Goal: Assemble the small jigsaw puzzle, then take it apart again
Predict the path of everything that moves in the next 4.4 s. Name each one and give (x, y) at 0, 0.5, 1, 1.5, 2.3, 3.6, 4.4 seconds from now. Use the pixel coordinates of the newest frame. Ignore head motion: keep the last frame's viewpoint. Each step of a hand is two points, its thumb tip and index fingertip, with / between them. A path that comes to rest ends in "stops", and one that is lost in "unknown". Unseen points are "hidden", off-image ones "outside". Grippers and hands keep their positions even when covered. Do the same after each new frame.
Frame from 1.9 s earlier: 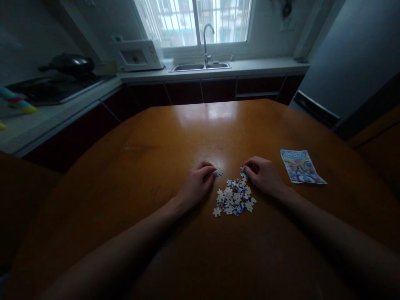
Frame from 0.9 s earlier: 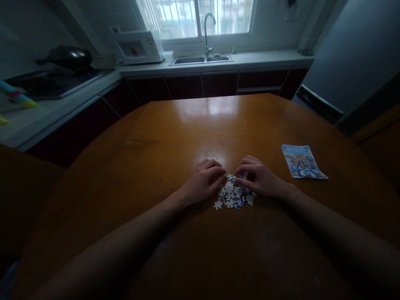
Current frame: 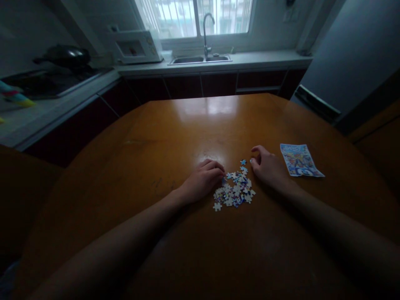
left hand: (223, 177)/(225, 181) (217, 173)/(215, 176) (224, 184)/(227, 187) (225, 182)/(222, 183) (214, 166)/(217, 168) (224, 183)/(225, 180) (220, 176)/(217, 176)
right hand: (253, 159)/(251, 152) (253, 158)/(250, 149) (231, 190)/(232, 188) (230, 191)/(230, 189) (231, 175)/(231, 178) (244, 155)/(243, 159) (247, 158)/(243, 161)

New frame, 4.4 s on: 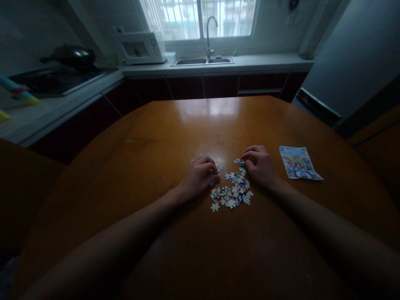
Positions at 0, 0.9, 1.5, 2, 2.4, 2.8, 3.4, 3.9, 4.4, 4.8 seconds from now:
left hand: (219, 176)/(215, 176) (219, 174)/(216, 177) (217, 169)/(215, 174) (217, 167)/(216, 173) (215, 165)/(214, 173) (221, 175)/(223, 174) (223, 180)/(230, 176) (224, 184)/(232, 174) (224, 184)/(233, 173) (223, 180)/(230, 172)
right hand: (246, 159)/(241, 162) (242, 163)/(238, 165) (233, 172)/(234, 175) (235, 162)/(235, 166) (231, 172)/(232, 176) (236, 166)/(232, 168) (232, 167)/(234, 172) (238, 158)/(239, 163) (237, 158)/(235, 157) (244, 169)/(243, 171)

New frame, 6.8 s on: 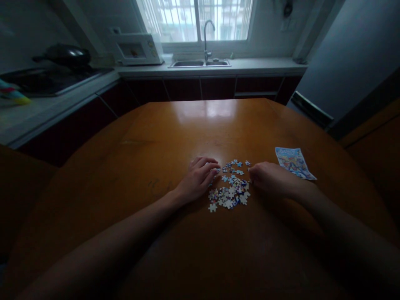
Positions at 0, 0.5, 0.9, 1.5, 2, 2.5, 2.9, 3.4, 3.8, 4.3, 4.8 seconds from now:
left hand: (216, 171)/(220, 170) (217, 171)/(221, 172) (216, 172)/(220, 172) (215, 172)/(219, 173) (216, 171)/(219, 173) (216, 171)/(219, 173) (216, 171)/(220, 173) (216, 172)/(220, 173) (216, 171)/(220, 173) (216, 171)/(220, 171) (217, 201)/(217, 195)
right hand: (255, 181)/(255, 184) (237, 180)/(239, 181) (244, 172)/(243, 173) (248, 174)/(250, 176) (241, 181)/(240, 184) (241, 177)/(241, 184) (242, 176)/(243, 183) (240, 178)/(244, 182) (244, 177)/(243, 184) (250, 186)/(244, 186) (252, 182)/(249, 186)

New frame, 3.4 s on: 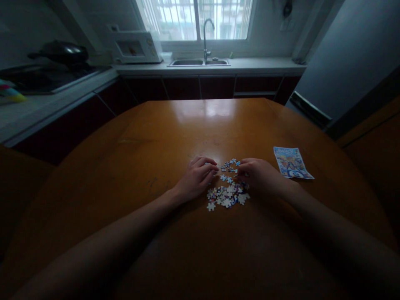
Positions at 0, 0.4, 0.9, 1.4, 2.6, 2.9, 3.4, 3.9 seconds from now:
dark blue jigsaw piece: hidden hidden (246, 180) (249, 180) (259, 193) stops
left hand: (215, 171)/(218, 172) (215, 171)/(218, 172) (214, 170)/(218, 170) (216, 200)/(216, 194) (196, 175)/(197, 179) (194, 175)/(197, 175) (201, 180)/(202, 180) (205, 187)/(210, 183)
right hand: (239, 177)/(242, 182) (243, 176)/(241, 183) (249, 185)/(243, 185) (251, 181)/(247, 185) (259, 186)/(254, 189) (259, 186)/(255, 189) (257, 188)/(253, 191) (255, 189)/(251, 192)

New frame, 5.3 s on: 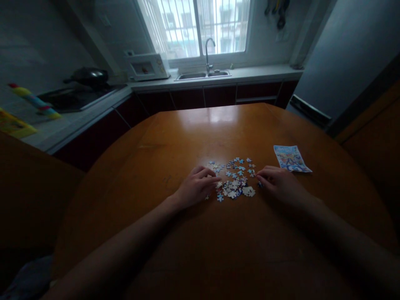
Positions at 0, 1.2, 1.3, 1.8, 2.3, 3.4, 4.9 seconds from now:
left hand: (216, 186)/(222, 183) (217, 180)/(214, 182) (217, 181)/(217, 180) (222, 193)/(226, 193) (222, 210)/(229, 211) (228, 205)/(227, 199) (223, 194)/(230, 186)
right hand: (259, 178)/(256, 182) (254, 180)/(251, 184) (249, 183)/(244, 186) (234, 205)/(227, 197) (244, 203)/(243, 211) (240, 206)/(239, 210) (238, 201)/(235, 202)

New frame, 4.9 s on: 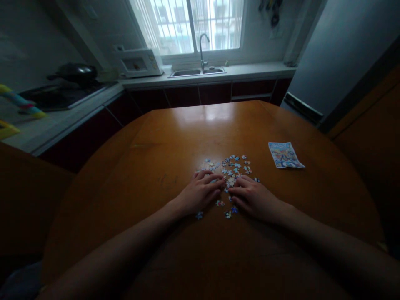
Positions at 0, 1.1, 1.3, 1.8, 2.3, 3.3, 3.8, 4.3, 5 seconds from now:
navy and white jigsaw piece: hidden hidden hidden hidden (229, 179) (255, 167) (257, 168) stops
left hand: (218, 192)/(226, 183) (216, 184)/(220, 181) (216, 186)/(222, 182) (218, 190)/(225, 183) (219, 196)/(226, 190) (217, 192)/(223, 187) (218, 192)/(224, 188) (217, 192)/(224, 187) (215, 190)/(219, 190)
right hand: (234, 198)/(230, 199) (233, 198)/(230, 199) (234, 198)/(231, 199) (233, 198)/(230, 199) (232, 196)/(226, 191) (256, 168)/(254, 169) (238, 180)/(235, 181) (256, 192)/(260, 193) (252, 195)/(253, 199)

